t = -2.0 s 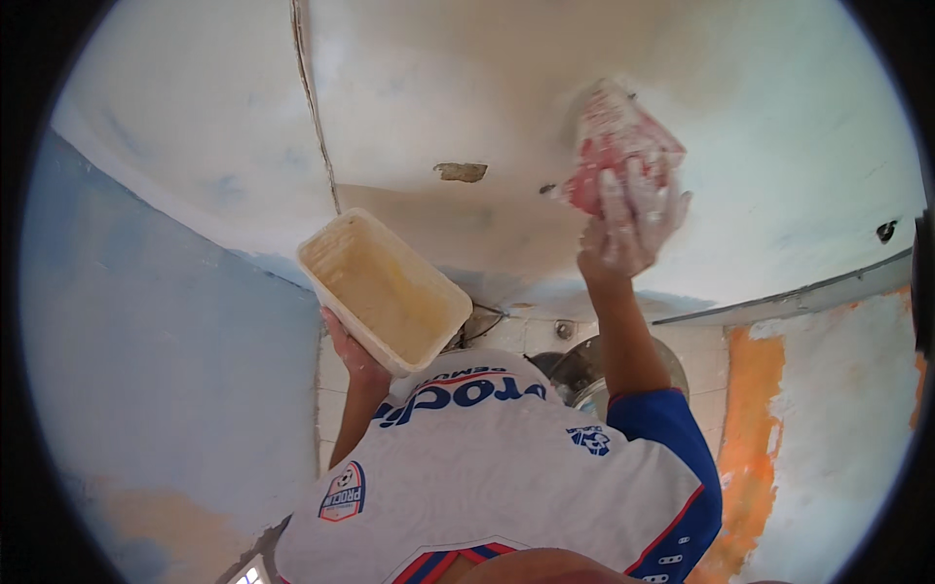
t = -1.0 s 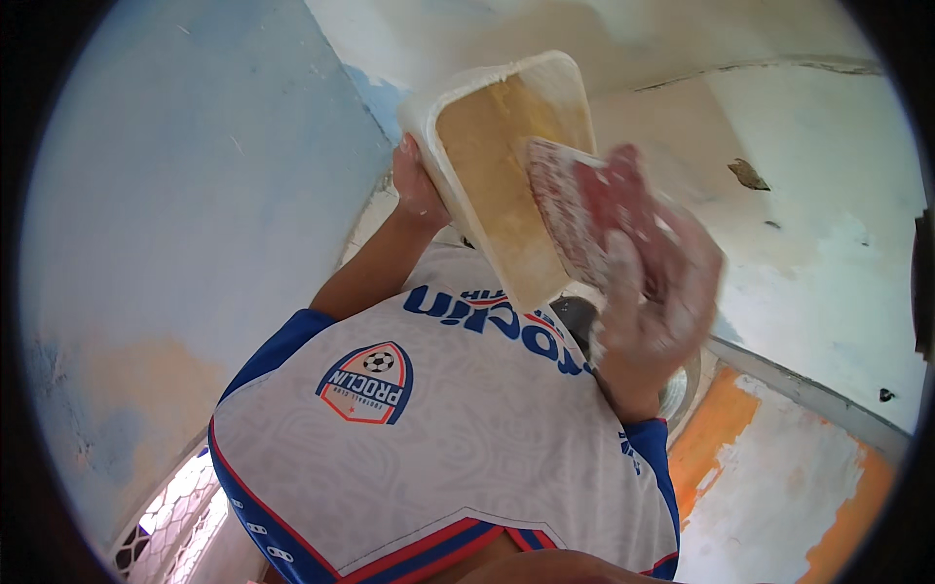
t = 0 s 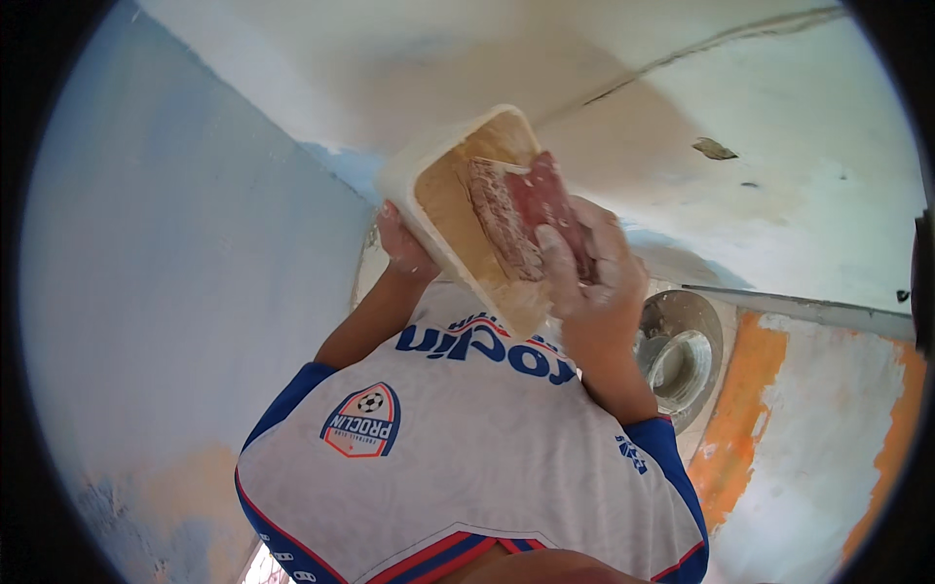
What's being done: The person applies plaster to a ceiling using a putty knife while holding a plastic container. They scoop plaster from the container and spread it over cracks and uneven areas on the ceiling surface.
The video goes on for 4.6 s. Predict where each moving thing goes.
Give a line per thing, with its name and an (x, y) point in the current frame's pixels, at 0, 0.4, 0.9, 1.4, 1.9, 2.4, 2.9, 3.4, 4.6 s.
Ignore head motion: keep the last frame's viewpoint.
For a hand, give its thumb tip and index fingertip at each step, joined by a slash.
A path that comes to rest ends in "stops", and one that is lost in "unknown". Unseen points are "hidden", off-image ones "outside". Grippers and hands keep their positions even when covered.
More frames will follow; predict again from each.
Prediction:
white rectangular plastic container: (465, 212) (468, 219) (453, 174) (473, 203) (467, 212) (470, 225) (445, 219) (433, 217) (421, 221)
red plastic putty knife: (526, 216) (555, 223) (553, 202) (771, 169) (708, 118) (748, 187) (742, 201) (743, 211) (773, 218)
left hand: (372, 204)/(426, 159) (373, 183)/(439, 138) (335, 197)/(395, 129) (356, 204)/(406, 154) (355, 213)/(402, 165) (372, 201)/(427, 165) (379, 191)/(426, 173) (370, 198)/(420, 181) (385, 214)/(422, 195)
right hand: (550, 232)/(560, 203) (561, 254)/(576, 220) (579, 221)/(582, 187) (789, 224)/(804, 191) (675, 154)/(677, 117) (725, 209)/(724, 181) (719, 223)/(727, 191) (724, 238)/(731, 204) (752, 249)/(770, 219)

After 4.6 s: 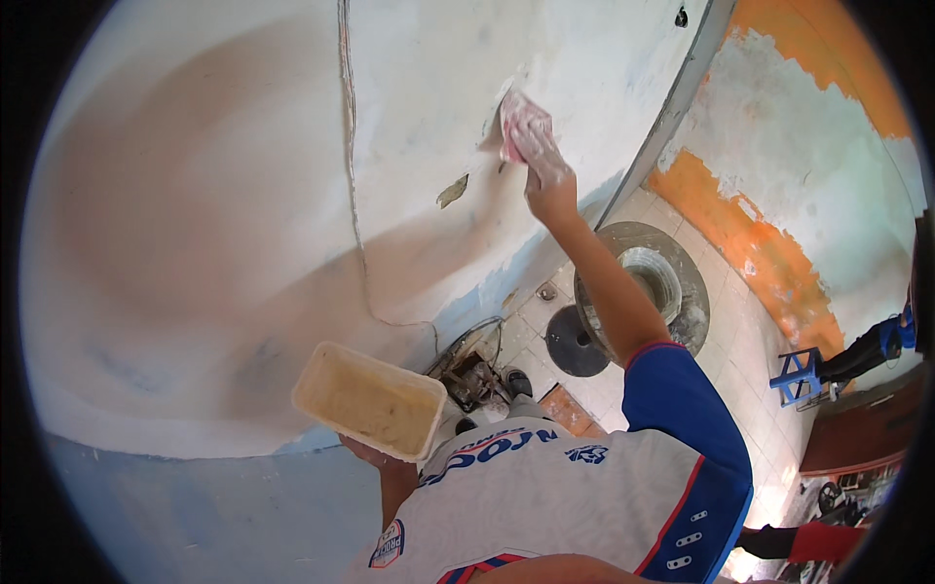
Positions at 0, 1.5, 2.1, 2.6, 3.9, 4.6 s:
white rectangular plastic container: (368, 401) (448, 309) (445, 324) (465, 313) (455, 304) (476, 342)
red plastic putty knife: (524, 128) (521, 253) (489, 270) (512, 274) (516, 240) (544, 167)
left hand: (343, 420)/(352, 387) (392, 352)/(387, 298) (396, 367)/(386, 308) (413, 356)/(402, 296) (399, 355)/(400, 305) (421, 379)/(430, 347)
right hand: (544, 161)/(522, 133) (549, 251)/(518, 226) (521, 272)/(483, 251) (540, 267)/(503, 253) (548, 236)/(527, 195) (553, 183)/(558, 163)

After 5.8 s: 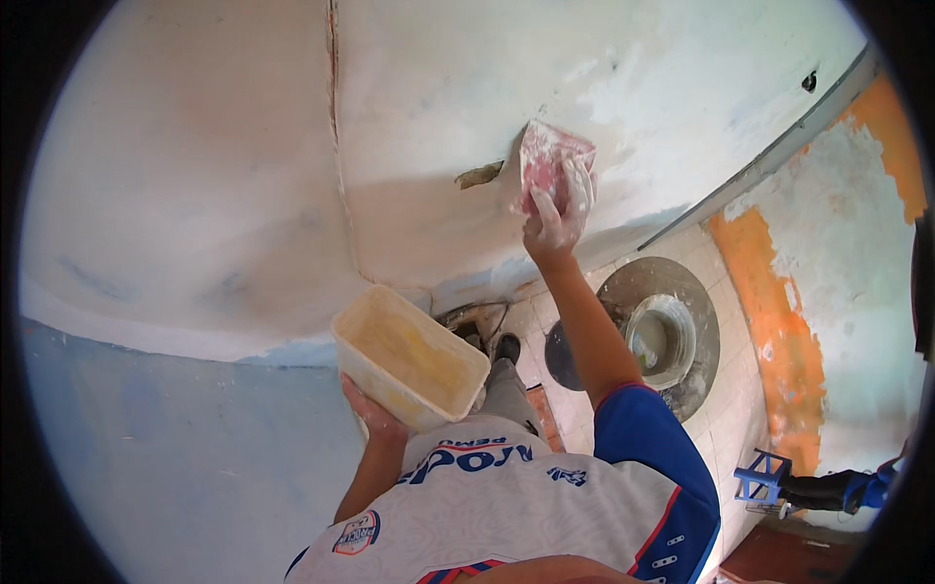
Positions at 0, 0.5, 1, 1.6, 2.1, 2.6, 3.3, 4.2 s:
white rectangular plastic container: (409, 358) (407, 361) (407, 357) (406, 355) (394, 353) (395, 346) (386, 353) (379, 346)
red plastic putty knife: (555, 164) (571, 170) (550, 164) (535, 197) (572, 166) (554, 162) (562, 165) (521, 184)
left hand: (341, 376)/(363, 342) (340, 380)/(361, 346) (341, 379)/(362, 347) (340, 369)/(363, 337) (329, 367)/(354, 335) (331, 358)/(359, 329) (322, 365)/(347, 335) (318, 357)/(346, 327)
right hand: (534, 199)/(529, 188) (540, 200)/(544, 197) (532, 212)/(538, 201) (532, 232)/(529, 223) (568, 200)/(579, 185) (550, 200)/(548, 175) (551, 202)/(562, 168) (519, 218)/(517, 186)

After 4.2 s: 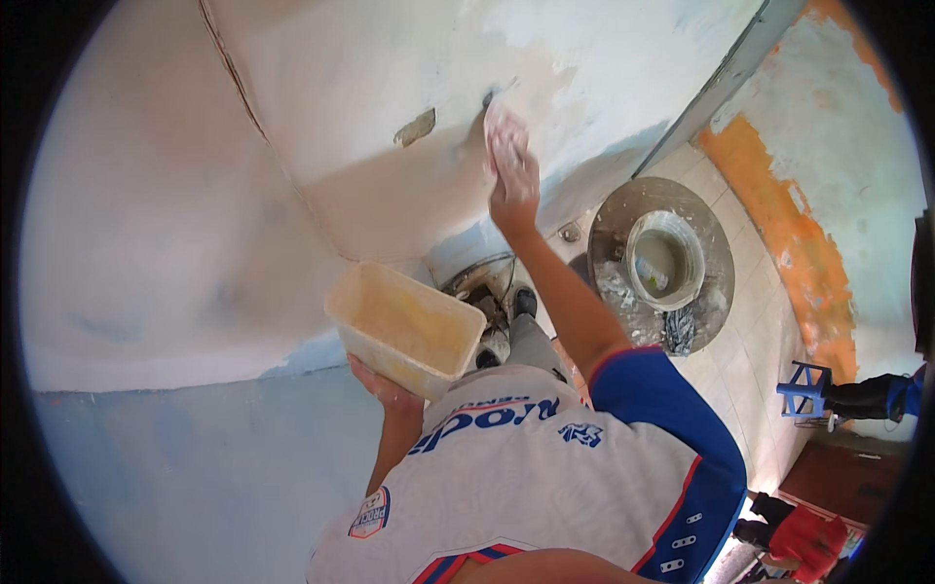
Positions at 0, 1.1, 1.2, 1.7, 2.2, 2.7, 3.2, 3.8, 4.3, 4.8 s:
white rectangular plastic container: (405, 328) (401, 333) (403, 330) (401, 336) (399, 343) (404, 350) (399, 360) (394, 352) (406, 314) (406, 298)
red plastic putty knife: (503, 137) (574, 89) (521, 101) (478, 141) (483, 116) (496, 111) (475, 157) (547, 105) (552, 184) (428, 295)
right hand: (510, 171)/(499, 140) (559, 124)/(571, 91) (518, 138)/(516, 112) (489, 172)/(473, 147) (477, 151)/(473, 120) (492, 148)/(490, 116) (487, 188)/(483, 156) (526, 143)/(531, 114) (567, 218)/(579, 199) (469, 322)/(468, 308)

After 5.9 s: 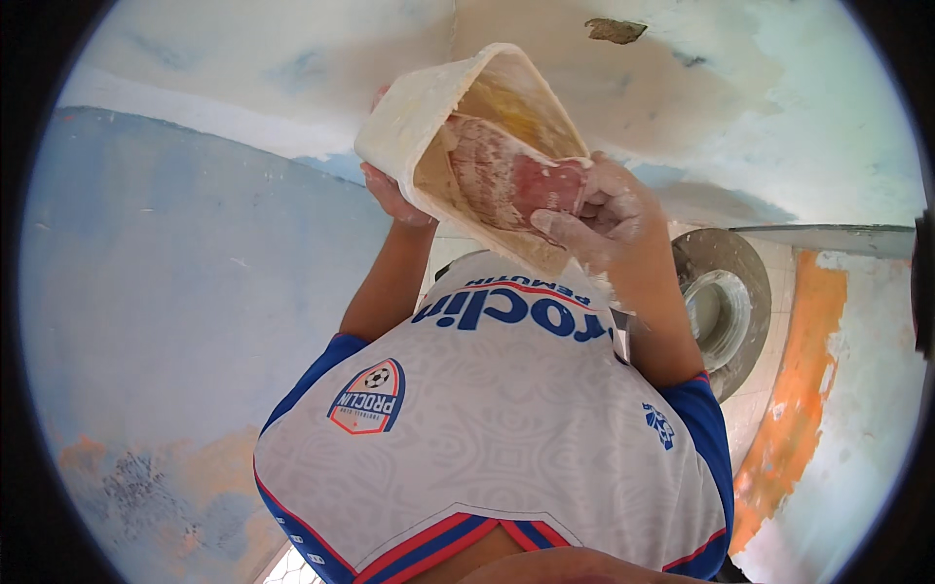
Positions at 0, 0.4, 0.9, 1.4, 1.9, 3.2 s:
white rectangular plastic container: (470, 149) (490, 140) (527, 136) (529, 152) (527, 165) (514, 177)
red plastic putty knife: (514, 175) (618, 137) (684, 147) (736, 57) (751, 34) (759, 27)
left hand: (350, 166)/(387, 86) (396, 151)/(441, 100) (416, 135)/(461, 97) (428, 151)/(468, 118) (437, 159)/(479, 133) (426, 179)/(467, 149)
right hand: (538, 216)/(557, 204) (644, 183)/(657, 130) (718, 202)/(720, 156) (794, 85)/(792, 83) (785, 39)/(781, 36) (801, 36)/(795, 33)

